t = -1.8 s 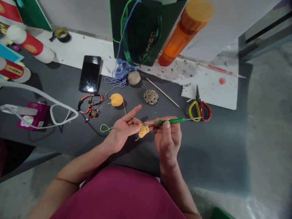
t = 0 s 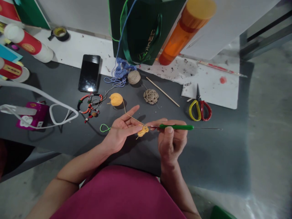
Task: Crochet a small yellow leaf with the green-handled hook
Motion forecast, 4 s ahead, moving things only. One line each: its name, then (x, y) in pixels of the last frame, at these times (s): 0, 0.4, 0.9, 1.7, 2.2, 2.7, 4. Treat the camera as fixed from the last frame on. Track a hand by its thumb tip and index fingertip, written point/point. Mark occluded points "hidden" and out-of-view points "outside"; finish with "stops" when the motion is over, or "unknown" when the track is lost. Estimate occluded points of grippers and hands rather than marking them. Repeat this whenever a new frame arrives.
green-handled crochet hook: (176, 127) (176, 131) (160, 147) (162, 139) (170, 124) (164, 125) (173, 129)
small yellow crocheted leaf: (143, 131) (143, 129) (140, 125) (144, 130) (143, 132) (145, 129) (144, 129)
left hand: (143, 126)/(140, 107) (143, 125)/(138, 106) (142, 121)/(135, 105) (143, 125)/(141, 106) (145, 127)/(145, 109) (145, 130)/(138, 104) (143, 124)/(135, 101)
right hand: (167, 126)/(162, 126) (165, 130)/(161, 127) (147, 134)/(145, 132) (147, 130)/(147, 128) (162, 124)/(157, 124) (154, 124)/(152, 122) (163, 127)/(160, 124)

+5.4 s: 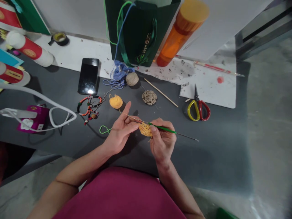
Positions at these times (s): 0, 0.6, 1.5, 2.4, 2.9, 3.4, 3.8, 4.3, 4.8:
green-handled crochet hook: (163, 129) (159, 128) (166, 122) (173, 127) (173, 128) (166, 142) (155, 141) (173, 130) (163, 131)
small yellow crocheted leaf: (146, 130) (144, 133) (143, 131) (141, 129) (141, 129) (140, 128) (140, 129) (140, 130) (140, 132)
left hand: (140, 124)/(129, 101) (141, 127)/(130, 102) (142, 128)/(135, 104) (140, 125)/(130, 101) (141, 125)/(132, 102) (141, 123)/(130, 101) (142, 125)/(131, 100) (140, 126)/(138, 108) (141, 127)/(139, 108)
right hand: (150, 125)/(150, 125) (146, 127)/(145, 127) (155, 121)/(156, 122) (161, 126)/(159, 125) (161, 127)/(159, 126) (151, 133)/(148, 132) (142, 131)/(141, 128) (160, 127)/(156, 126) (148, 129)/(147, 127)

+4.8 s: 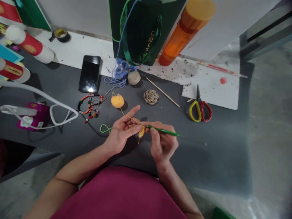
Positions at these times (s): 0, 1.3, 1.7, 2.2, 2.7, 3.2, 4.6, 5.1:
green-handled crochet hook: (165, 131) (159, 139) (169, 130) (162, 126) (165, 126) (169, 121) (174, 130) (174, 130)
left hand: (143, 126)/(141, 107) (143, 126)/(141, 108) (142, 126)/(140, 107) (145, 129)/(142, 108) (145, 129)/(137, 102) (143, 128)/(139, 105) stops
right hand: (149, 128)/(149, 126) (145, 131)/(146, 129) (157, 128)/(154, 126) (156, 123)/(154, 124) (156, 123)/(155, 123) (162, 120)/(158, 122) (163, 129)/(161, 128) (165, 129)/(161, 129)

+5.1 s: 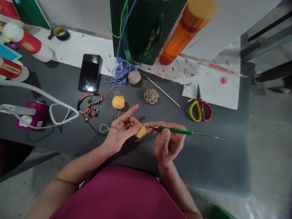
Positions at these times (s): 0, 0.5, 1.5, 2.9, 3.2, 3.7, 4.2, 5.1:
green-handled crochet hook: (175, 130) (175, 130) (166, 140) (168, 139) (172, 133) (171, 133) (160, 145) (155, 145)
small yellow crocheted leaf: (141, 131) (141, 130) (139, 125) (139, 125) (139, 126) (139, 126) (138, 126) (141, 128)
left hand: (143, 126)/(139, 106) (142, 125)/(139, 107) (138, 121)/(134, 104) (140, 122)/(135, 102) (140, 122)/(137, 104) (140, 122)/(136, 104) (140, 121)/(135, 104) (143, 125)/(135, 99)
right hand: (165, 129)/(161, 129) (164, 128)/(162, 128) (152, 131)/(149, 129) (155, 133)/(155, 129) (163, 130)/(158, 127) (162, 130)/(156, 128) (147, 134)/(142, 130) (143, 131)/(141, 130)

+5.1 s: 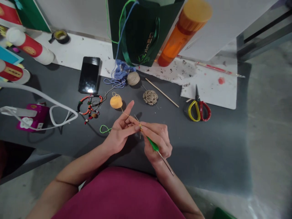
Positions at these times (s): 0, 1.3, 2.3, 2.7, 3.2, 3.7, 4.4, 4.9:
green-handled crochet hook: (154, 145) (155, 143) (163, 124) (163, 123) (169, 122) (171, 125) (171, 132) (163, 139)
left hand: (142, 125)/(135, 100) (142, 126)/(140, 109) (143, 131)/(143, 109) (142, 127)/(140, 107) (142, 126)/(141, 108) (141, 126)/(141, 108) (142, 125)/(137, 106) (142, 124)/(130, 98)
right hand: (142, 131)/(140, 130) (142, 131)/(142, 129) (155, 123)/(153, 123) (157, 120)/(154, 122) (162, 120)/(159, 122) (164, 123)/(160, 125) (162, 131)/(157, 129) (149, 132)/(148, 128)

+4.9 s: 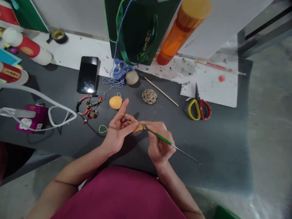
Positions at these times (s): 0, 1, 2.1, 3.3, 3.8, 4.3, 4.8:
green-handled crochet hook: (162, 138) (165, 138) (171, 134) (158, 138) (169, 135) (170, 124) (165, 128)
small yellow crocheted leaf: (139, 128) (139, 127) (139, 127) (140, 126) (140, 133) stops
left hand: (140, 124)/(129, 98) (139, 123)/(130, 99) (139, 123)/(134, 102) (142, 125)/(132, 100) (142, 128)/(139, 105) stops
right hand: (148, 132)/(146, 128) (152, 133)/(154, 128) (162, 132)/(158, 127) (145, 131)/(144, 128) (157, 133)/(156, 130) (163, 125)/(157, 125) (157, 126)/(153, 125)

